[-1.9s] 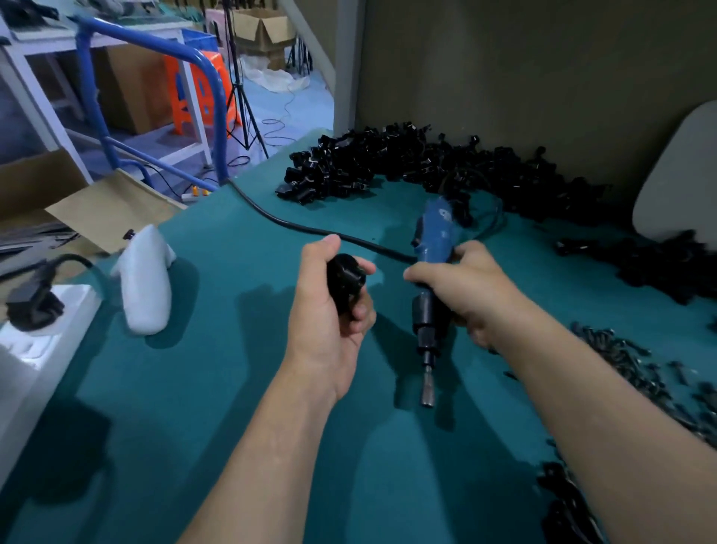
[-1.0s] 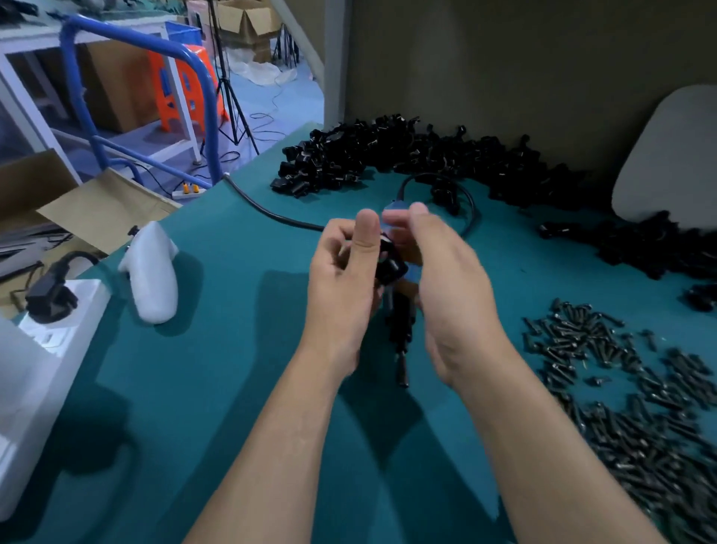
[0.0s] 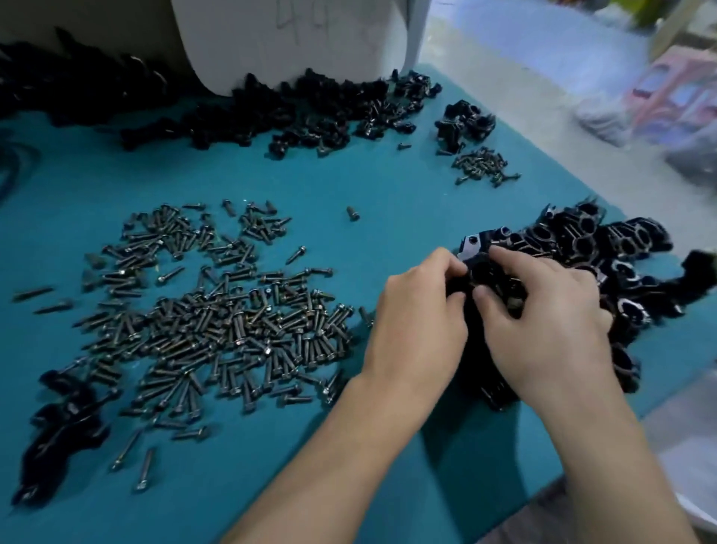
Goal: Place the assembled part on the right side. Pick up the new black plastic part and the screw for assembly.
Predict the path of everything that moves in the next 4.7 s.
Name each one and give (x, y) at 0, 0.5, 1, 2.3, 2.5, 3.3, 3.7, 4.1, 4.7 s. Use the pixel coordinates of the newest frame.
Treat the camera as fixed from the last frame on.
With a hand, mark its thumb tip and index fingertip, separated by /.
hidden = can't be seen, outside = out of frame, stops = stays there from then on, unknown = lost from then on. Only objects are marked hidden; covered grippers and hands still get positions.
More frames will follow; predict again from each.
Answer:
assembled black clamp: (476, 280) (453, 281) hidden hidden hidden hidden hidden hidden hidden
black plastic clamp body: hidden hidden hidden outside (12, 251) outside outside outside outside
small black clamp cap: hidden hidden hidden hidden hidden hidden (196, 119) (31, 205) outside
left hand: (456, 292)/(470, 276) (441, 294)/(443, 261) (34, 202)/(19, 164) outside (29, 232)/(32, 218) (4, 236)/outside outside outside/(3, 223) (12, 256)/outside
right hand: (480, 283)/(489, 243) (454, 281)/(485, 233) (47, 187)/(11, 149) (92, 203)/(68, 205) (223, 191)/(209, 194) (226, 126)/(226, 115) (196, 118)/(195, 134) (29, 207)/(21, 175) outside

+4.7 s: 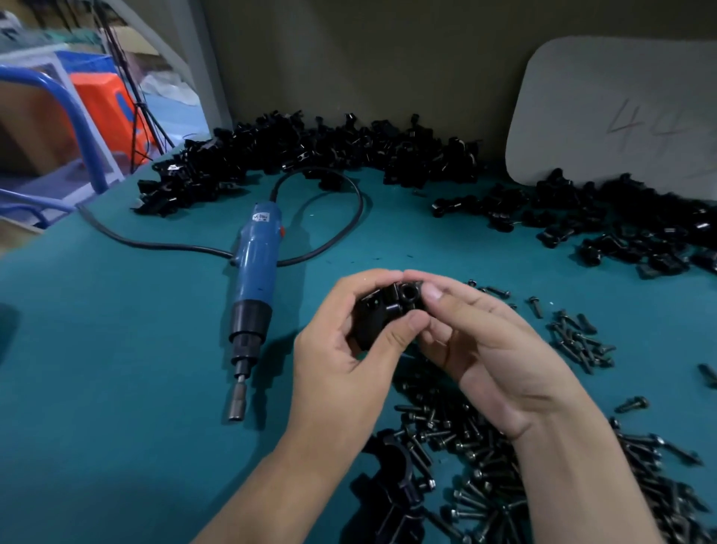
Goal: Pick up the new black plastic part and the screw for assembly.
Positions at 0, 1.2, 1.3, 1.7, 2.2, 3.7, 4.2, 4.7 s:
black plastic clamp body: (375, 314) (373, 323) (372, 324) (372, 326) (372, 319) (393, 335) (386, 335) (384, 335)
small black clamp cap: (408, 295) (409, 305) (408, 305) (408, 307) (402, 296) (426, 319) (417, 318) (415, 319)
left hand: (419, 316)/(401, 277) (426, 329)/(402, 285) (426, 329)/(402, 285) (426, 331)/(407, 282) (422, 321)/(403, 284) (442, 349)/(424, 311) (433, 343)/(417, 310) (430, 345)/(413, 315)
right hand: (422, 293)/(398, 279) (425, 292)/(420, 318) (423, 292)/(413, 313) (426, 299)/(420, 312) (435, 278)/(404, 298) (454, 336)/(437, 306) (430, 299)/(435, 338) (430, 319)/(424, 322)

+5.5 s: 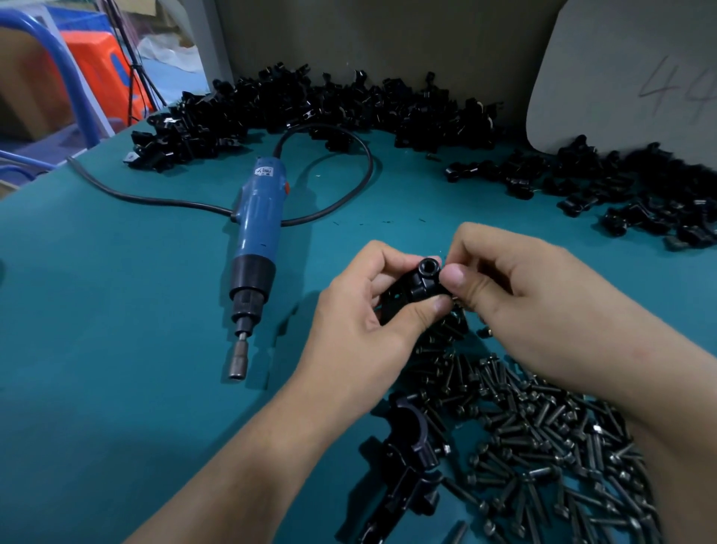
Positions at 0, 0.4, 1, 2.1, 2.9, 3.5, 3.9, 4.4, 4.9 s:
black plastic clamp body: (399, 296) (395, 297) (394, 299) (388, 272) (383, 289) (403, 300) (402, 299) (405, 306) (409, 311)
small black clamp cap: (428, 276) (425, 277) (423, 280) (408, 256) (408, 259) (434, 276) (435, 276) (440, 281) (443, 289)
metal flange screw: (445, 286) (443, 286) (439, 288) hidden hidden (416, 247) (416, 247) (423, 255) (429, 262)
metal flange screw: hidden hidden hidden hidden hidden hidden (507, 256) (470, 279) (462, 291)
left hand: (443, 299)/(426, 280) (439, 300)/(416, 284) (442, 299)/(421, 283) (421, 273)/(408, 241) (388, 242)/(421, 251) (414, 263)/(450, 270) (419, 266)/(450, 265) (422, 275)/(456, 276) (431, 282)/(466, 282)
right hand: (443, 263)/(453, 287) (442, 247)/(437, 296) (442, 258)/(444, 288) (535, 350)/(493, 311) (471, 449)/(489, 460) (475, 404)/(473, 395) (514, 243)/(505, 232) (488, 271)/(468, 254) (459, 283)/(446, 265)

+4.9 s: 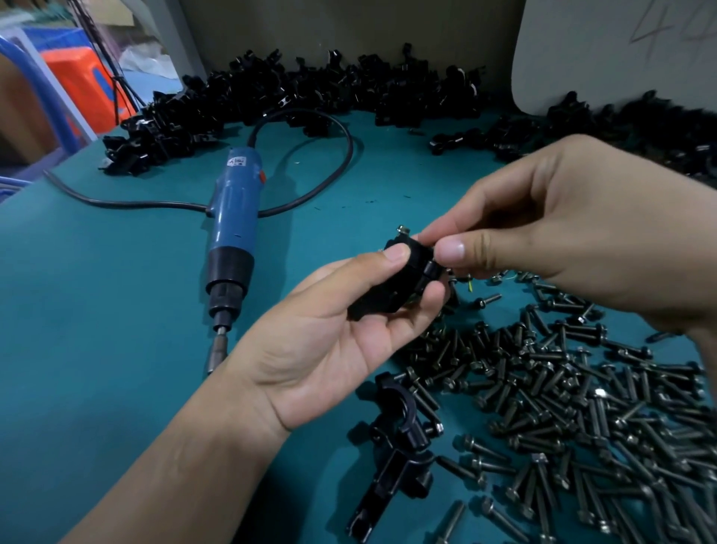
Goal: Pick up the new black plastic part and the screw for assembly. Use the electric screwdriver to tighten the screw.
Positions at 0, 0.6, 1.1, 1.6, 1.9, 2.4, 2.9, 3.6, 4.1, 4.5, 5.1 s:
black plastic clamp body: (387, 287) (381, 287) (385, 290) (389, 293) (390, 292) (386, 290) (387, 292) (386, 289) (388, 291) (364, 277) (80, 232)
small black clamp cap: (420, 259) (414, 257) (419, 259) (424, 263) (424, 264) (419, 263) (420, 266) (418, 262) (420, 262) (399, 243) (86, 214)
metal flange screw: (402, 232) (395, 232) (399, 235) (404, 239) (402, 240) (396, 235) (398, 239) (397, 235) (398, 236) (372, 217) hidden
metal flange screw: (438, 258) (428, 257) (432, 258) (438, 261) (438, 268) (437, 270) (435, 272) (428, 267) (429, 264) (416, 240) hidden
left hand: (406, 253)/(445, 250) (401, 250)/(430, 242) (406, 255)/(440, 247) (415, 259)/(448, 250) (413, 261)/(443, 253) (409, 258)/(439, 247) (412, 260)/(442, 251) (408, 258)/(435, 244) (410, 260)/(435, 243) (389, 239)/(409, 219) (123, 201)/(93, 198)
right hand: (434, 250)/(418, 232) (407, 209)/(454, 268) (404, 197)/(445, 275) (421, 189)/(405, 263) (400, 218)/(466, 297) (396, 224)/(458, 296) (396, 219)/(447, 297) (410, 228)/(406, 261) (411, 226)/(419, 267) (405, 149)/(415, 241) (160, 247)/(251, 210)

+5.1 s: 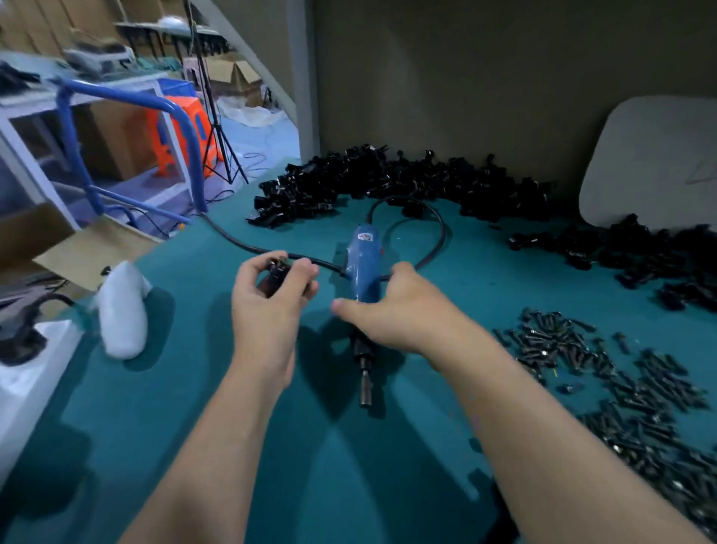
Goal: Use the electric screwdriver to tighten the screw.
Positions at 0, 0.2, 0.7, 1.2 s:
blue electric screwdriver: (364, 301) (365, 301) (503, 303) hidden
black plastic clamp body: (274, 279) (271, 285) (358, 310) hidden
small black clamp cap: (281, 267) (279, 274) (370, 298) hidden
left hand: (307, 262)/(288, 257) (309, 273)/(289, 264) (395, 310)/(392, 290) unknown
right hand: (332, 301)/(384, 279) (342, 303)/(377, 280) (495, 245)/(478, 260) unknown

